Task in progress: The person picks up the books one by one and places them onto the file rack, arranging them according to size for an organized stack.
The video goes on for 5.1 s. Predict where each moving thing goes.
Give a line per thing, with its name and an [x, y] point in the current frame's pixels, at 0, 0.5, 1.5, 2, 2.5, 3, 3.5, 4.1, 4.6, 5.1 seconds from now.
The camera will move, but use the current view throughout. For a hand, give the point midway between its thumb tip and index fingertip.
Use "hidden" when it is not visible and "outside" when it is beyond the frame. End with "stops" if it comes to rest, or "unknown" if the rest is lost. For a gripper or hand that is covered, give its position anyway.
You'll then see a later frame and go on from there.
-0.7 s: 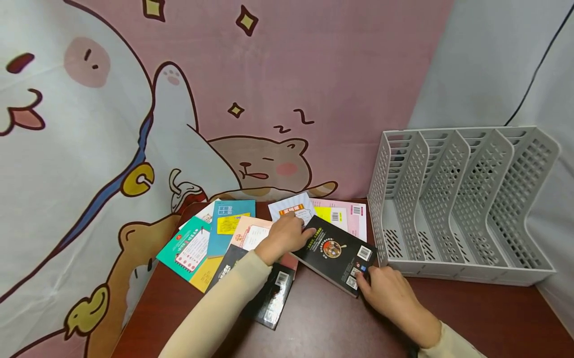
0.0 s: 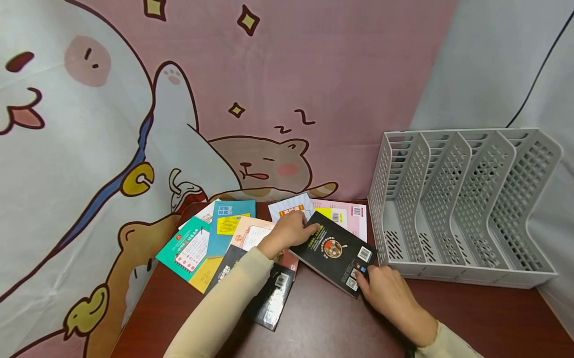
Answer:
black paperback book: [334, 253] [335, 248] [327, 223] [334, 228] [331, 229] [332, 236] [329, 245] [329, 225] [328, 215] [327, 216]
left hand: [315, 229] [319, 219] [295, 202] [306, 210] [304, 208] [305, 205] [313, 214] [301, 202] [319, 208] [318, 210]
right hand: [368, 278] [367, 274] [360, 223] [361, 213] [364, 214] [354, 216] [342, 232] [348, 222] stops

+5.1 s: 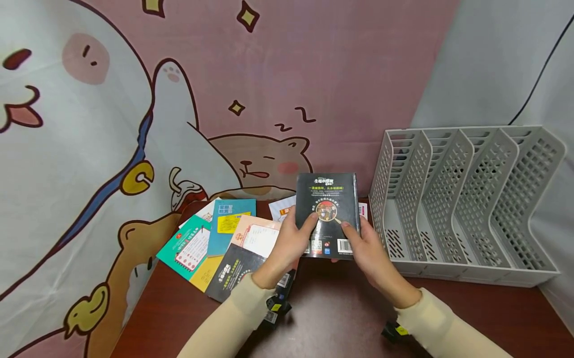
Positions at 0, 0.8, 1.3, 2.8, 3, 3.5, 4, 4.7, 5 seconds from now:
black paperback book: [327, 215] [336, 223] [338, 228] [440, 191] [447, 186] [442, 177] [413, 181] [396, 200] [392, 200]
left hand: [319, 209] [326, 211] [330, 214] [385, 239] [387, 239] stops
right hand: [345, 219] [365, 187] [352, 197] [463, 167] [470, 161] [462, 160] [427, 166] [398, 172] [394, 174]

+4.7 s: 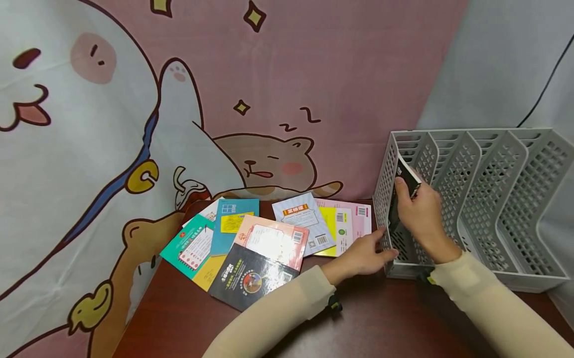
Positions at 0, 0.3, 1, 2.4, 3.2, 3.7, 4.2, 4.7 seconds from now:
left hand: [396, 240] [395, 239] [396, 240] [339, 225] [274, 237] [240, 241] [224, 254] [230, 257]
right hand: [404, 174] [399, 176] [394, 186] [360, 225] [308, 285] [298, 293] stops

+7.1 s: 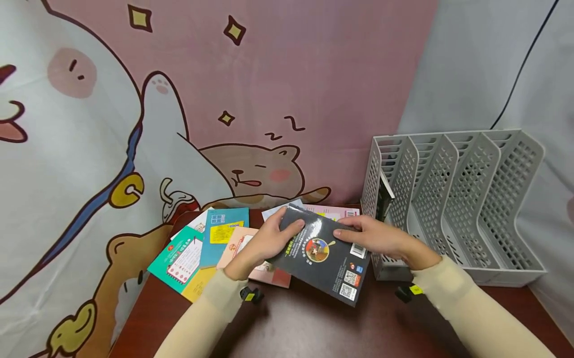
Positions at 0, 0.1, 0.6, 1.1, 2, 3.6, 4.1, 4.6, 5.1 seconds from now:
black paperback book: [320, 254] [321, 258] [323, 252] [323, 216] [321, 218] [367, 225] [400, 225] [420, 225] [445, 218]
left hand: [307, 220] [309, 222] [302, 221] [306, 205] [314, 213] [331, 241] [349, 245] [366, 244] [379, 245]
right hand: [335, 235] [333, 241] [334, 235] [343, 211] [344, 213] [385, 195] [422, 196] [444, 196] [473, 190]

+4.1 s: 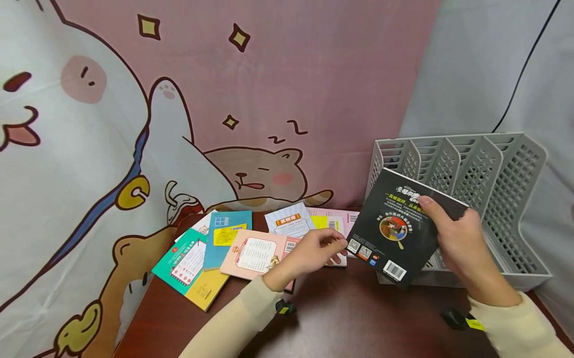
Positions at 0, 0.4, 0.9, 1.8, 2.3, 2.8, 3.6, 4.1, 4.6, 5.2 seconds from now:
black paperback book: [401, 227] [421, 227] [446, 220] [448, 193] [417, 190] [396, 188] [392, 188] [390, 194] [387, 200] [385, 203]
left hand: [351, 247] [368, 246] [381, 247] [387, 247] stops
right hand: [423, 198] [445, 198] [474, 192] [474, 174] [434, 172] [412, 169] [400, 171] [396, 175] [394, 177] [385, 184]

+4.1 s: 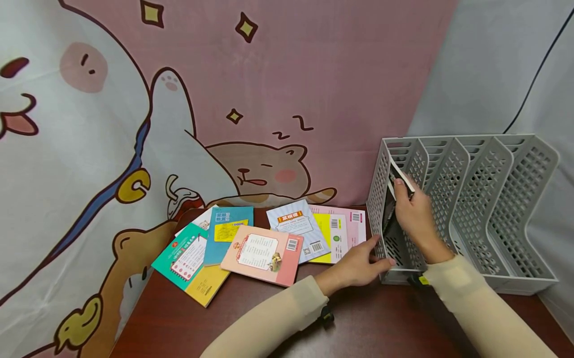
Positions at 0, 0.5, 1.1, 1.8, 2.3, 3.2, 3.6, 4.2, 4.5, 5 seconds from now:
left hand: [390, 249] [391, 249] [391, 248] [390, 248] [385, 241] [314, 233] [274, 230] [237, 234] [237, 236] [246, 241]
right hand: [402, 174] [400, 177] [391, 183] [399, 180] [386, 204] [329, 249] [312, 261] [303, 265] [301, 266] [306, 261]

